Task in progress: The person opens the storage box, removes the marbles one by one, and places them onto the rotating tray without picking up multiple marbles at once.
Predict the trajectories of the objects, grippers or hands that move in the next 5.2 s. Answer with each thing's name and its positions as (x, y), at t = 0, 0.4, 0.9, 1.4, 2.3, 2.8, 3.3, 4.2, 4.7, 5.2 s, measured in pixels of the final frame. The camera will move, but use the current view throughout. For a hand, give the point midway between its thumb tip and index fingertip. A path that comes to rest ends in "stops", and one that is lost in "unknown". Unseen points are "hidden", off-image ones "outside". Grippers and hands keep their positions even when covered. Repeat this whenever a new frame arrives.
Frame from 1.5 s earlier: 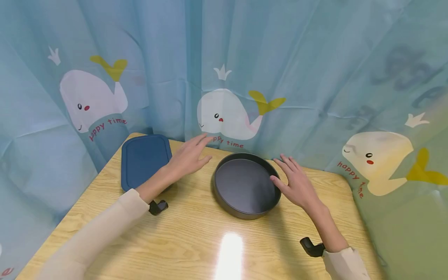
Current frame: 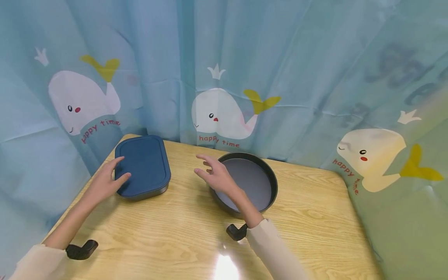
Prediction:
blue storage box: (143, 173) (143, 173) (143, 173) (143, 172) (143, 173) (146, 174) (151, 172) (166, 173) (175, 175) (180, 178)
blue box lid: (142, 166) (142, 166) (142, 166) (142, 165) (142, 166) (145, 166) (151, 165) (166, 167) (175, 170) (180, 172)
left hand: (126, 165) (121, 167) (119, 172) (118, 173) (119, 174) (121, 173) (126, 170) (143, 171) (152, 171) (159, 173)
right hand: (195, 162) (180, 162) (170, 165) (164, 165) (162, 166) (166, 168) (172, 167) (187, 172) (196, 177) (200, 181)

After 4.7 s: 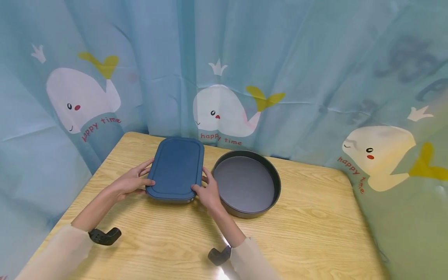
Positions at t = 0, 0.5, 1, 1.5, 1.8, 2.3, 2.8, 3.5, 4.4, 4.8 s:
blue storage box: (176, 174) (182, 177) (183, 178) stops
blue box lid: (176, 169) (181, 171) (183, 174) stops
left hand: (153, 170) (160, 172) (162, 175) (163, 177) (163, 177) (163, 178) (168, 179) (189, 207) (190, 211) (189, 211)
right hand: (197, 176) (202, 180) (203, 184) (205, 187) (203, 193) (202, 199) stops

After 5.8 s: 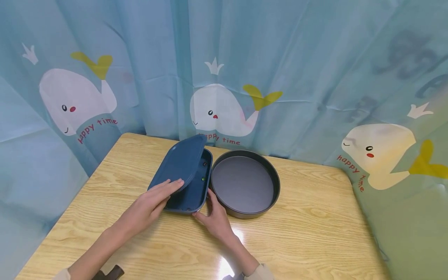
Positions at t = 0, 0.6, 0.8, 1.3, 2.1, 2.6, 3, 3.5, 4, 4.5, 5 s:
blue box lid: (178, 166) (168, 152) (160, 156) (144, 156) (130, 163) (125, 165) (125, 169) (129, 173) stops
left hand: (176, 192) (154, 175) (145, 168) (122, 161) (96, 174) (90, 179) (92, 184) (96, 195) (95, 196) (96, 196) (100, 193)

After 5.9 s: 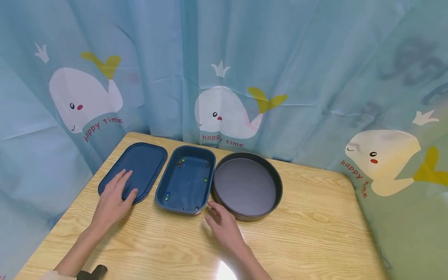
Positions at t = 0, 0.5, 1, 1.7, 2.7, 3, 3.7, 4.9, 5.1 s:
left hand: (132, 181) (156, 182) (165, 181) (179, 178) (190, 169) (197, 172) (203, 174) (206, 181) (206, 182)
right hand: (207, 208) (216, 209) (236, 213) (259, 215) stops

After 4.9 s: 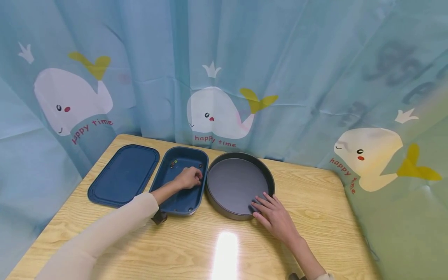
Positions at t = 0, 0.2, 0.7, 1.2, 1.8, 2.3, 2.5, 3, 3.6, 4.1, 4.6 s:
green marble: (199, 181) (199, 182) (203, 165) (222, 163) (241, 171) (243, 173) (243, 175) (243, 178) (244, 179) (244, 189) (244, 189)
left hand: (200, 182) (199, 182) (203, 165) (223, 162) (241, 171) (242, 174) (243, 176) (242, 180) (241, 180) (241, 175) (229, 155)

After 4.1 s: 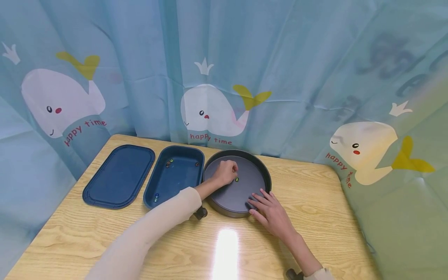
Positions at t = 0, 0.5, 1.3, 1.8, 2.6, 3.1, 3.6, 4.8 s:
red marble: (197, 164) hidden hidden (196, 164) (197, 164) (196, 148) (212, 151) (236, 174)
left hand: (237, 172) (224, 152) (199, 157) (198, 162) (197, 162) (196, 148) (213, 152) (237, 175)

